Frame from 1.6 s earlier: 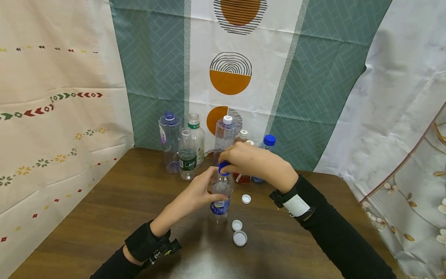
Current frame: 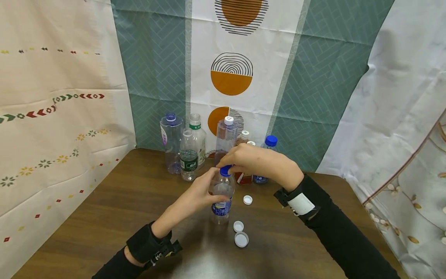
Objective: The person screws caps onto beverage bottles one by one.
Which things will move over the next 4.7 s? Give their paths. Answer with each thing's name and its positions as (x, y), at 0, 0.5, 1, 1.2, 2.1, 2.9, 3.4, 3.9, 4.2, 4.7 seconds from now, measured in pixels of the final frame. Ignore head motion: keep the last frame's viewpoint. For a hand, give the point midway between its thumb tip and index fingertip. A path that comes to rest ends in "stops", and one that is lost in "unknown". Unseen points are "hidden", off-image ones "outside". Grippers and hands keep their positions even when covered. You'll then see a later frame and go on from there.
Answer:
right hand: (221, 172) (221, 173) (222, 172) (221, 172) (221, 172) (222, 173) (222, 174) (220, 172) (219, 172) (238, 187)

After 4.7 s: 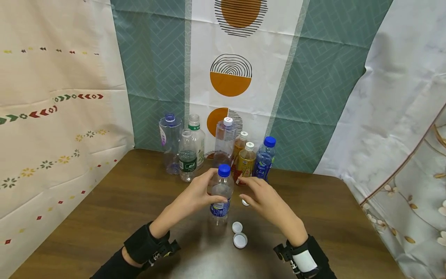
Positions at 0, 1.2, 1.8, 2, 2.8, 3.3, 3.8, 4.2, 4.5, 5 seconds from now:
small clear bottle with blue label: (221, 197) (224, 193) (220, 166) (221, 163) (224, 163) stops
blue bottle cap: (224, 170) (226, 168) (222, 143) (222, 139) (229, 139) stops
left hand: (223, 186) (224, 183) (221, 156) (220, 151) (223, 156) (205, 172) (158, 160) (160, 147) (167, 145) (166, 145)
right hand: (238, 188) (259, 215) stops

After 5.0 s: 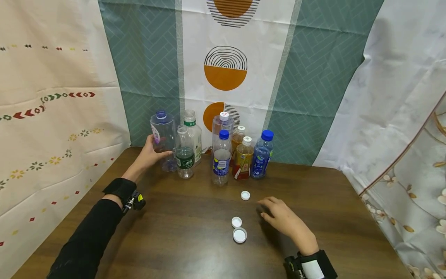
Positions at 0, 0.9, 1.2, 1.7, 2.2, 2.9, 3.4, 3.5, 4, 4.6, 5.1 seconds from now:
large purple-tinted clear bottle: (164, 141) (155, 155) (168, 164) (203, 178) (216, 184) stops
small white bottle cap: (236, 222) (236, 222) (236, 222) (236, 222) (236, 222) (236, 222) (236, 222) (236, 222) (233, 222) (235, 204) (230, 185)
left hand: (161, 143) (153, 157) (165, 166) (200, 181) (214, 186) (213, 187) (214, 183) stops
right hand: (259, 209) (258, 209) (257, 209) (257, 210) (256, 211) (251, 215) (230, 223) (228, 226) (229, 226) (229, 207) (226, 186)

